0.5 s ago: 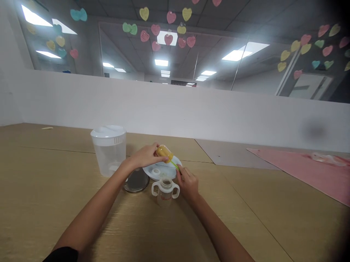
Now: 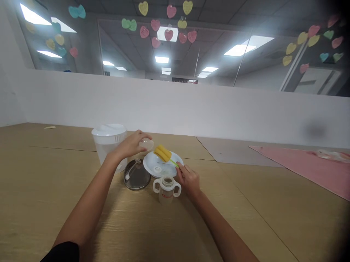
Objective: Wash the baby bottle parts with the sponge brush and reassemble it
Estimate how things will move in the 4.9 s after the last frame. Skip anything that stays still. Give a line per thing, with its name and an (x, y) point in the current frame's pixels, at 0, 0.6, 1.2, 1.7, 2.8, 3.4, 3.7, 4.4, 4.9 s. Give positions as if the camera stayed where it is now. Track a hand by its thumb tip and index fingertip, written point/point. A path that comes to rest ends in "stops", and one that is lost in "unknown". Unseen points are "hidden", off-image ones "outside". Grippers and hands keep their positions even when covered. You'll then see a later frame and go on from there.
yellow sponge brush with green handle: (169, 158) (170, 157) (174, 153) (178, 152) (179, 151) (178, 151) (177, 151) (177, 153) (174, 154)
clear dome bottle cap: (147, 145) (139, 163) (138, 167) stops
white screw collar ring: (157, 169) (157, 169) (157, 169) (157, 169) (157, 169) (157, 169) (157, 169) (161, 142) (163, 143)
clear silicone nipple: hidden hidden hidden (162, 148) (149, 160) (137, 178) stops
left hand: (146, 149)/(151, 139) (141, 165)/(142, 155) (169, 172)/(165, 172) (165, 151)/(162, 152) (149, 164)/(152, 159) (142, 182)/(137, 175) (151, 165)/(151, 165) (160, 136)/(162, 141) (164, 140)/(160, 142)
right hand: (178, 168)/(176, 162) (178, 167)/(177, 162) (181, 165)/(180, 161) (184, 163)/(183, 159) (184, 161)/(183, 159) (184, 162)/(183, 160) (184, 163)/(182, 160) (183, 163)/(181, 160) (182, 165)/(180, 160)

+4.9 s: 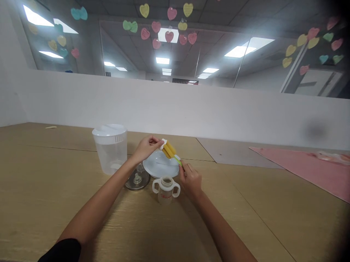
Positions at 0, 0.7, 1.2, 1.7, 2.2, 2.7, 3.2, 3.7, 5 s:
yellow sponge brush with green handle: (174, 155) (178, 154) (178, 153) (179, 154) (184, 150) (165, 152) (168, 160) (173, 156) (182, 159)
clear baby bottle with white handles: (166, 190) (166, 190) (166, 190) (170, 191) (169, 180) (151, 143) (160, 153) (152, 143) (166, 188)
white screw collar ring: (163, 144) (153, 162) (137, 179) stops
left hand: (164, 141)/(160, 142) (155, 166)/(159, 151) (143, 180)/(140, 175) (174, 194)/(172, 182) (169, 190)/(170, 178) (156, 148)/(156, 139) (158, 154)/(166, 149) (155, 146)/(162, 141) (171, 194)/(181, 169)
right hand: (181, 166)/(179, 161) (184, 163)/(182, 161) (184, 163)/(182, 162) (185, 164)/(183, 163) (189, 163)/(187, 158) (177, 166)/(173, 160) (176, 171)/(171, 162) (187, 167)/(183, 161) (181, 166)/(180, 168)

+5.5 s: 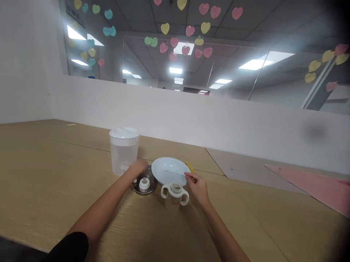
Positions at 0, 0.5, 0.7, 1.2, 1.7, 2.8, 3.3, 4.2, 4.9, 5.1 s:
thin wire straw brush: (176, 172) (174, 173) (175, 174) (172, 173) (168, 176) (172, 177) (179, 178) (180, 176) stops
clear straw with disc and white weight: (143, 168) (147, 162) (149, 160) (166, 159) (165, 161) (169, 166) (175, 165) (178, 169) (174, 163) (170, 160)
right hand: (186, 175)/(184, 173) (186, 173)/(185, 173) (189, 170)/(188, 172) (179, 196)/(174, 194) (168, 206)/(165, 207) (171, 204)/(167, 205) (179, 198)/(175, 201) (184, 188)/(177, 188) (187, 194)/(180, 195) (187, 195)/(180, 198)

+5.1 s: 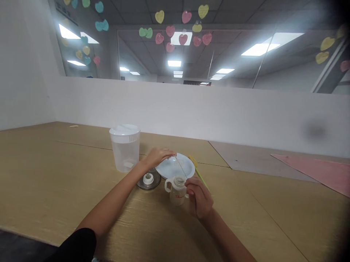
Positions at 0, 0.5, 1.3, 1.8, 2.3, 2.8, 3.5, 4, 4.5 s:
white screw collar ring: (148, 178) (148, 178) (148, 178) (148, 178) (148, 178) (148, 178) (152, 167) (194, 182) (196, 180)
clear silicone nipple: (148, 175) (148, 175) (148, 175) (148, 175) (148, 175) (148, 175) (169, 177) (189, 179) (190, 175)
thin wire straw brush: (182, 169) (193, 162) (185, 167) (185, 169) (186, 170) (184, 170) (175, 165) stops
clear straw with disc and white weight: (173, 155) (173, 150) (172, 171) (182, 159) (179, 182) (180, 194) (180, 194) hidden hidden
left hand: (172, 156)/(176, 155) (169, 152)/(170, 153) (174, 169)/(174, 171) (184, 165)/(186, 167) (182, 180)/(182, 181) (169, 168)/(169, 171) (147, 163)/(148, 165) (186, 175)/(183, 179) (186, 172)/(185, 175)
right hand: (192, 190)/(184, 193) (211, 174)/(202, 177) (200, 167)/(194, 167) (198, 168)/(195, 166) (197, 168)/(195, 168) (197, 167)/(195, 167) (204, 165)/(201, 163) (182, 186)/(192, 170) (185, 182)/(195, 171)

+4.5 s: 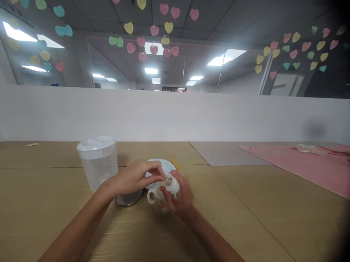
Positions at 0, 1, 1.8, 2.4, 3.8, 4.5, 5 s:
clear baby bottle with white handles: (159, 198) (161, 198) (156, 203) (151, 200) (154, 202) stops
white screw collar ring: (172, 185) (170, 175) (156, 189) (153, 187) (156, 188) stops
clear silicone nipple: (169, 180) (170, 171) (157, 183) (155, 182) (157, 182) stops
left hand: (164, 177)/(164, 181) (154, 194)/(151, 175) (158, 203)/(153, 179) (154, 204)/(152, 179) (156, 204)/(153, 179) (139, 181)/(138, 168) (135, 181)/(133, 174)
right hand: (165, 188)/(173, 175) (166, 175)/(174, 170) (161, 191)/(160, 181) (155, 207)/(152, 206) (155, 190)/(159, 180) stops

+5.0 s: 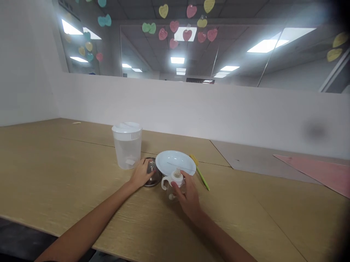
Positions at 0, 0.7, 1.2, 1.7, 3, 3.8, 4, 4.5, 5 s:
clear dome bottle cap: (150, 166) (165, 181) (183, 173) (178, 172) stops
left hand: (154, 167)/(152, 160) (163, 187)/(163, 176) (171, 188)/(168, 166) (171, 189)/(173, 170) (172, 187)/(174, 172) (175, 196)/(176, 173) (175, 197)/(176, 173) (175, 196)/(176, 173) (174, 194)/(175, 174)
right hand: (174, 182)/(177, 171) (175, 189)/(181, 172) (179, 179)/(186, 164) (174, 180)/(181, 168) (174, 179)/(176, 172) (175, 178)/(176, 174) (176, 178)/(176, 174) (176, 177)/(176, 176) (174, 178)/(177, 164)

